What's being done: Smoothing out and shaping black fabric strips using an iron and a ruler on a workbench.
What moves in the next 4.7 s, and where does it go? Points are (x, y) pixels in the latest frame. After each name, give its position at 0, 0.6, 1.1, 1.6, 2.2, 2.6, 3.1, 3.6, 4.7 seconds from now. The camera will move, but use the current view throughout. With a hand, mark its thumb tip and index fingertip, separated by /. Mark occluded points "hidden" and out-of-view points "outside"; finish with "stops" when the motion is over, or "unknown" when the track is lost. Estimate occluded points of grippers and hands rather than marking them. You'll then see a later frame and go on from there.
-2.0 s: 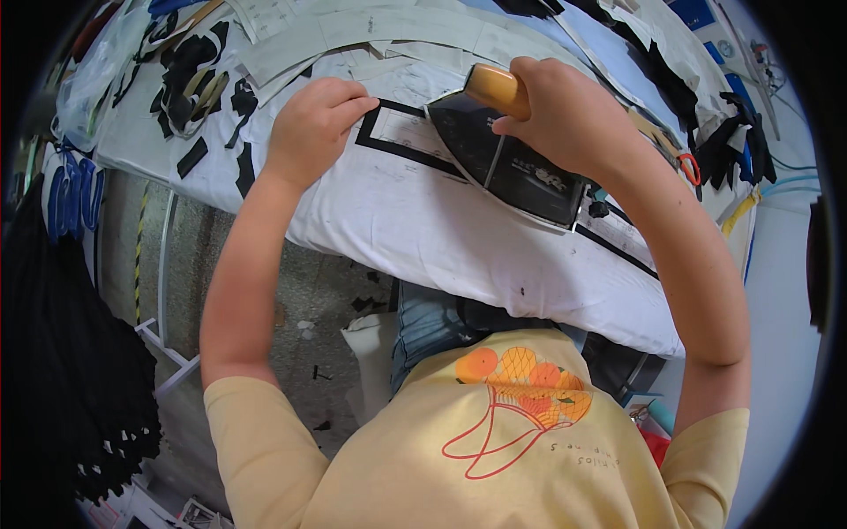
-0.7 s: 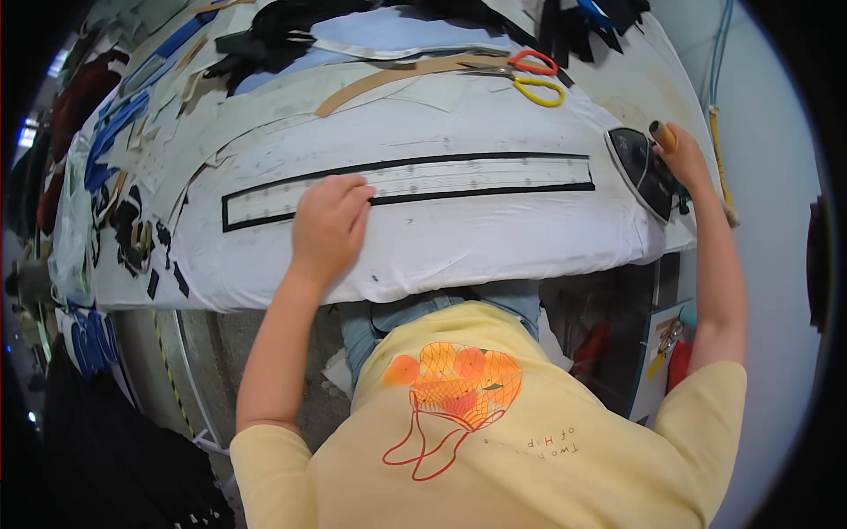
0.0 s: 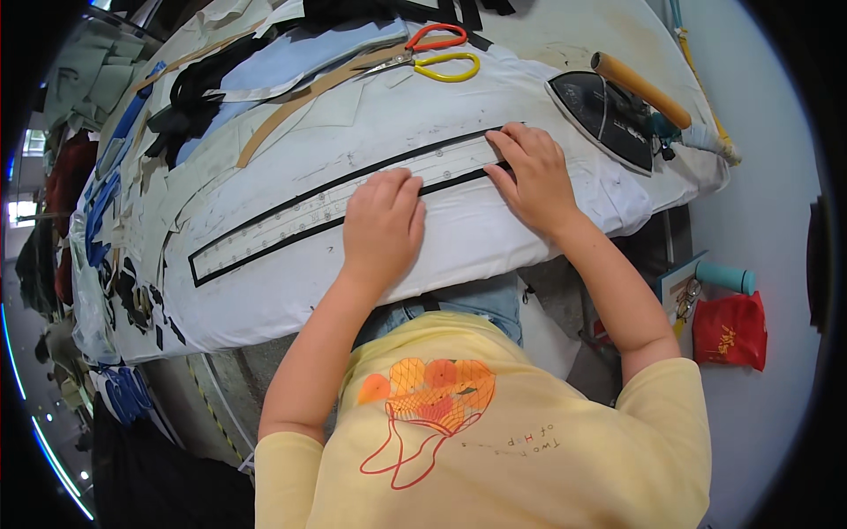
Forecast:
long black fabric strip: (341, 209) (360, 187) (354, 195) (359, 191) (350, 200) (347, 199) (362, 195) stops
white paper ruler strip: (339, 208) (361, 188) (354, 196) (207, 269) (79, 368) (109, 249) (136, 259) stops
left hand: (419, 205)/(417, 177) (456, 147)/(449, 136) (453, 168)/(454, 165) (146, 294)/(152, 271) unknown
right hand: (492, 170)/(493, 139) (520, 143)/(517, 115) (530, 148)/(517, 127) (533, 160)/(514, 137) (550, 163)/(530, 134) (472, 195)/(463, 173) (464, 180)/(464, 173) (456, 199)/(456, 181) (463, 196)/(461, 182)

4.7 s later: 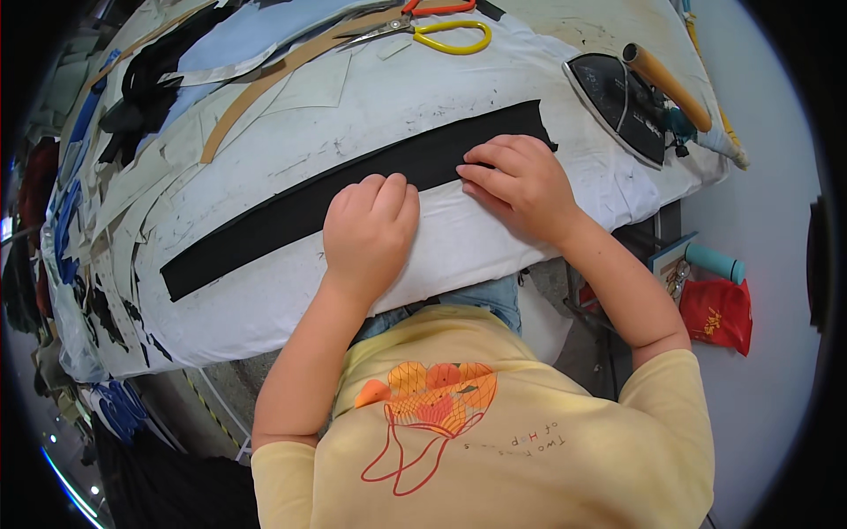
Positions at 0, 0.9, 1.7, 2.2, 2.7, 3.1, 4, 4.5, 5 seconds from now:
long black fabric strip: (355, 179) (334, 187) (335, 188) (353, 173) (357, 175) (358, 176) (365, 173) stops
left hand: (408, 198)/(410, 190) (351, 265)/(308, 227) (336, 230)/(313, 191) (342, 191)/(336, 181) (337, 175)/(330, 176) (337, 179)/(331, 176) (411, 188)/(436, 156) (425, 177)/(462, 138) (431, 170)/(477, 131)
right hand: (471, 188)/(469, 173) (469, 158)/(474, 151) (470, 155)/(475, 147) (462, 145)/(468, 138) (452, 135)/(468, 132) (453, 137)/(470, 134) (510, 126)/(524, 121) (519, 125)/(535, 122) (532, 126)/(545, 126)

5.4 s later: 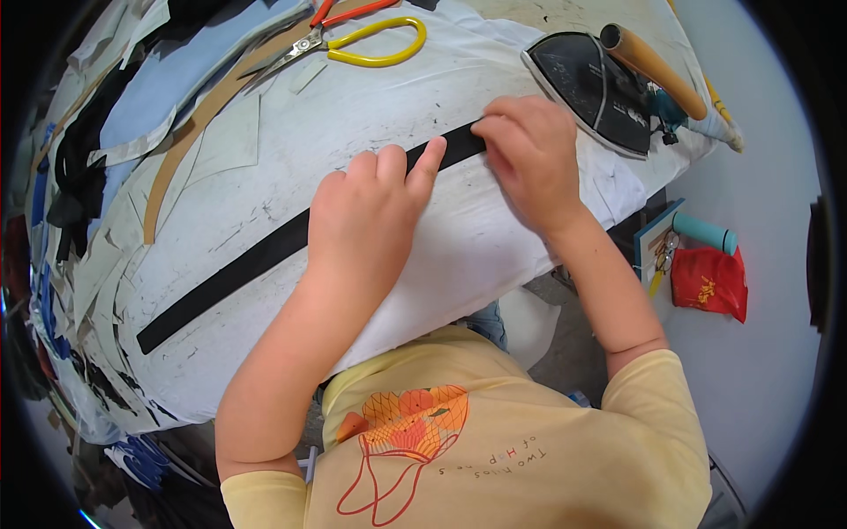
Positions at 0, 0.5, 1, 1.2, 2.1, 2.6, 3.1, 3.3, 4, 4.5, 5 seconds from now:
steam iron with wooden handle: (600, 90) (600, 90) (596, 86) (588, 97) (432, 170) (449, 166) (354, 214) (326, 234) (294, 252) (263, 273) (249, 283)
long black fabric strip: (307, 227) (308, 226) (306, 223) (304, 220) (310, 223) (277, 250) (264, 259) (249, 271) (227, 288) (207, 302) (196, 312)
left hand: (380, 201)/(435, 146) (379, 199)/(438, 139) (379, 198)/(437, 134) (384, 192)/(440, 131) (300, 243)/(293, 225) (224, 274)/(214, 283) (231, 272)/(218, 284) (227, 276)/(215, 287) (192, 302)/(181, 314) (174, 318)/(165, 328) (170, 322)/(163, 332)
right hand: (486, 142)/(491, 134) (508, 169)/(495, 145) (616, 57)/(634, 39) (604, 83)/(624, 64) (473, 171)/(452, 147) (479, 170)/(457, 142) (382, 240)/(352, 213) (344, 260)/(314, 236) (292, 286)/(260, 270) (262, 305)/(227, 285) (234, 313)/(204, 301)

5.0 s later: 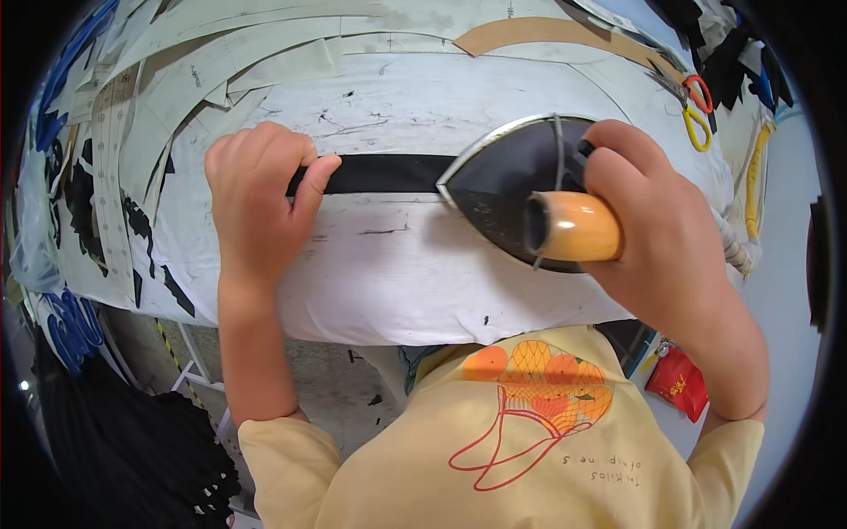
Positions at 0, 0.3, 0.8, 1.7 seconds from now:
steam iron with wooden handle: (543, 196) (465, 191) (469, 194) (371, 191)
long black fabric strip: (417, 173) (361, 171) (348, 172) (282, 173)
left hand: (336, 158)/(308, 165) (330, 157)/(301, 164) (279, 163)/(259, 171) (258, 165)/(244, 169)
right hand: (581, 224)/(597, 194) (512, 228)/(526, 182) (517, 215)/(540, 191) (438, 208)/(431, 167)

